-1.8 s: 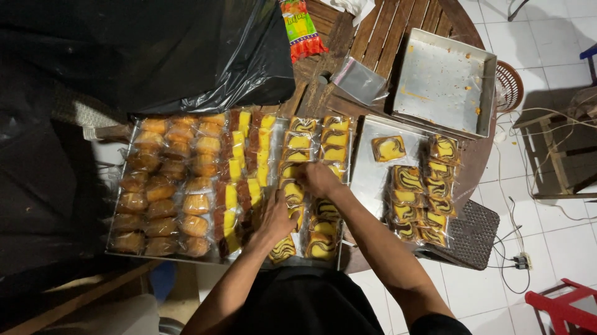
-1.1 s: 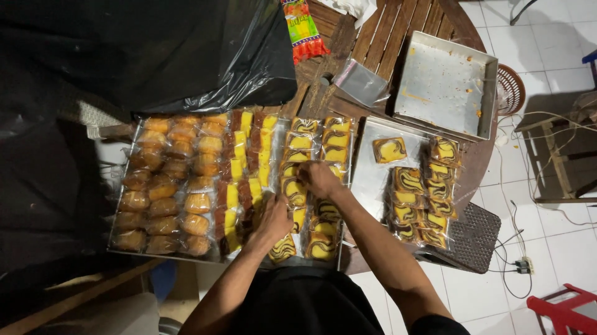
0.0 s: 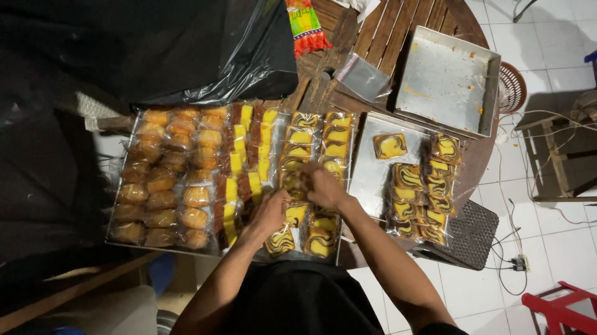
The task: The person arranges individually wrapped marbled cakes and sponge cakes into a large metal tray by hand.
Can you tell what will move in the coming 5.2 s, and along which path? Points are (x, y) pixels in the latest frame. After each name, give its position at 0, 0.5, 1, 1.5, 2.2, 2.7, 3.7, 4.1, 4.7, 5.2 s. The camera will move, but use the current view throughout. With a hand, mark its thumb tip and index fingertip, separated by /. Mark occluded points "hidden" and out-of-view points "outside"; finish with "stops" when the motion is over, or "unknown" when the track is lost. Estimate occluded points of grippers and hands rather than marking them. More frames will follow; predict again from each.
wrapped marble cake slice with yellow centre: (295, 215) (290, 216) hidden hidden hidden (263, 232) (246, 242) (279, 240) (286, 241) (285, 243)
wrapped marble cake slice with dark swirls: (280, 242) (280, 242) (285, 242) (285, 243) (290, 233) (289, 231) (286, 226) stops
left hand: (290, 207)/(292, 200) (279, 219)/(271, 201) (280, 238)/(271, 224) (278, 243)/(275, 228) (283, 224)/(284, 217) (262, 228)/(255, 212) (238, 249)/(241, 240) (277, 242)/(281, 231) (283, 236)/(284, 227) (278, 233)/(279, 227)
right hand: (307, 195)/(299, 182) (293, 215)/(290, 205) (291, 208)/(292, 201) (297, 210)/(289, 198) (299, 228)/(299, 223) (299, 234)/(294, 217) (293, 231)/(295, 220) (294, 220)/(292, 211) (308, 223)/(297, 210) (305, 224)/(300, 212)

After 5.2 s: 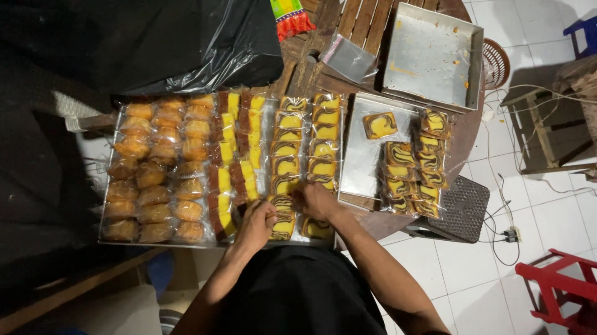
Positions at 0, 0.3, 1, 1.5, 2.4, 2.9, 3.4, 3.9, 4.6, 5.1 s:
left hand: (274, 219)/(274, 213) (274, 218)/(272, 206) (273, 174)/(270, 160) (272, 173)/(274, 164) (271, 198)/(266, 184) (254, 218)/(249, 208) (232, 199)/(219, 191) (225, 177)/(217, 157) (231, 171)/(235, 164) (232, 183)/(227, 166)
right hand: (300, 208)/(295, 197) (303, 188)/(294, 181) (302, 167)/(298, 157) (301, 164)/(297, 158) (303, 188)/(295, 177) (282, 208)/(281, 200) (275, 199)/(275, 192) (249, 168)/(243, 150) (252, 168)/(250, 163) (262, 175)/(256, 155)

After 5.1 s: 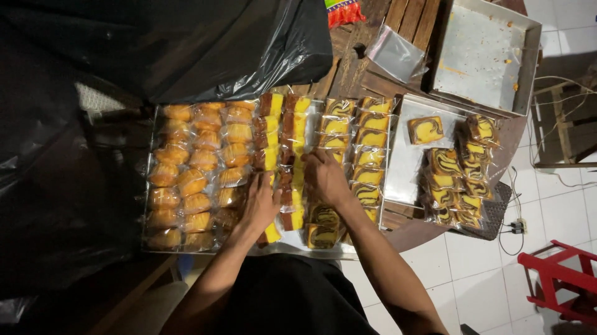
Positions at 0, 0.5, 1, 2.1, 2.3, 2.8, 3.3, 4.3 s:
left hand: (281, 193)/(274, 174) (285, 179)/(285, 163) (284, 177)/(285, 170) (261, 225)/(257, 208) (258, 220)/(254, 196) (259, 222)/(254, 192) (258, 209)/(259, 194) (273, 159)/(266, 140)
right hand: (310, 184)/(304, 163) (307, 136)/(302, 131) (303, 141)/(302, 133) (285, 205)/(280, 193) (270, 190)/(268, 177) (273, 175)/(269, 170) (273, 176)/(270, 174) (276, 125)/(277, 117)

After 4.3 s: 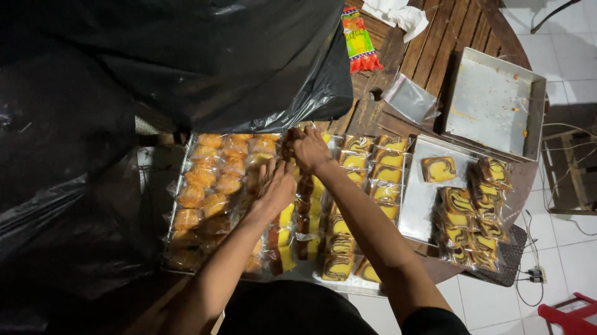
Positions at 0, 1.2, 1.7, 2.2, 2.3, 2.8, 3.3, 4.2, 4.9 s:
left hand: (295, 188)/(289, 170) (298, 189)/(294, 173) (298, 185)/(294, 170) (298, 188)/(294, 171) (298, 186)/(295, 168) (300, 189)/(297, 166) (290, 184)/(291, 165) (294, 167)/(299, 164) (299, 166)/(297, 160)
right hand: (298, 156)/(298, 149) (310, 146)/(311, 139) (331, 150)/(330, 150) (305, 149)/(304, 147) (303, 148)/(303, 146) (296, 146)/(296, 133) (305, 139)/(304, 127) (325, 173)/(328, 171) (326, 169)/(323, 165)

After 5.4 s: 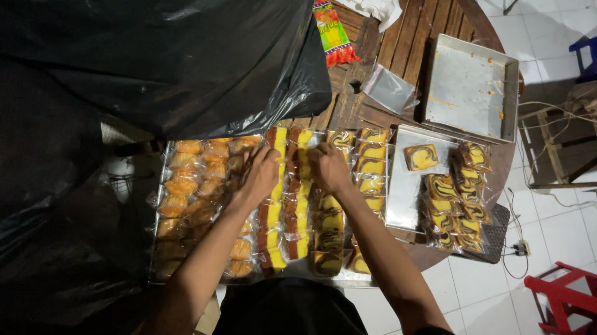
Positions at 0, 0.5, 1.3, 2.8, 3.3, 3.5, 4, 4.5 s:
left hand: (278, 165)/(278, 160) (270, 214)/(270, 206) (269, 219)/(267, 210) (272, 235)/(273, 217) (273, 195)/(267, 184) (271, 195)/(266, 180) (271, 201)/(271, 185) (270, 209)/(273, 199)
right hand: (310, 169)/(309, 162) (301, 218)/(298, 201) (299, 208)/(301, 200) (290, 234)/(297, 221) (291, 204)/(290, 195) (289, 193)/(289, 181) (295, 195)/(287, 177) (281, 180)/(276, 163)

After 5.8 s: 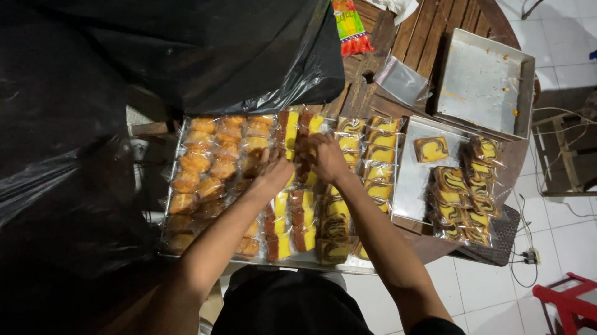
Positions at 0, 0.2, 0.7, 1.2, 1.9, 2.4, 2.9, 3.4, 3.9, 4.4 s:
left hand: (283, 177)/(287, 175) (288, 169)/(289, 165) (295, 161)/(297, 150) (307, 153)/(305, 142) (295, 151)/(291, 140) (284, 155)/(284, 139) (281, 172)/(281, 160) (283, 176)/(289, 161) (283, 197)/(283, 191) (285, 204)/(282, 195)
right hand: (307, 159)/(304, 145) (317, 166)/(312, 155) (313, 171)/(315, 159) (311, 179)/(317, 171) (318, 156)/(315, 148) (321, 153)/(318, 149) (321, 171)/(323, 168) (310, 177)/(310, 169) (304, 199)/(300, 183) (308, 198)/(312, 195)

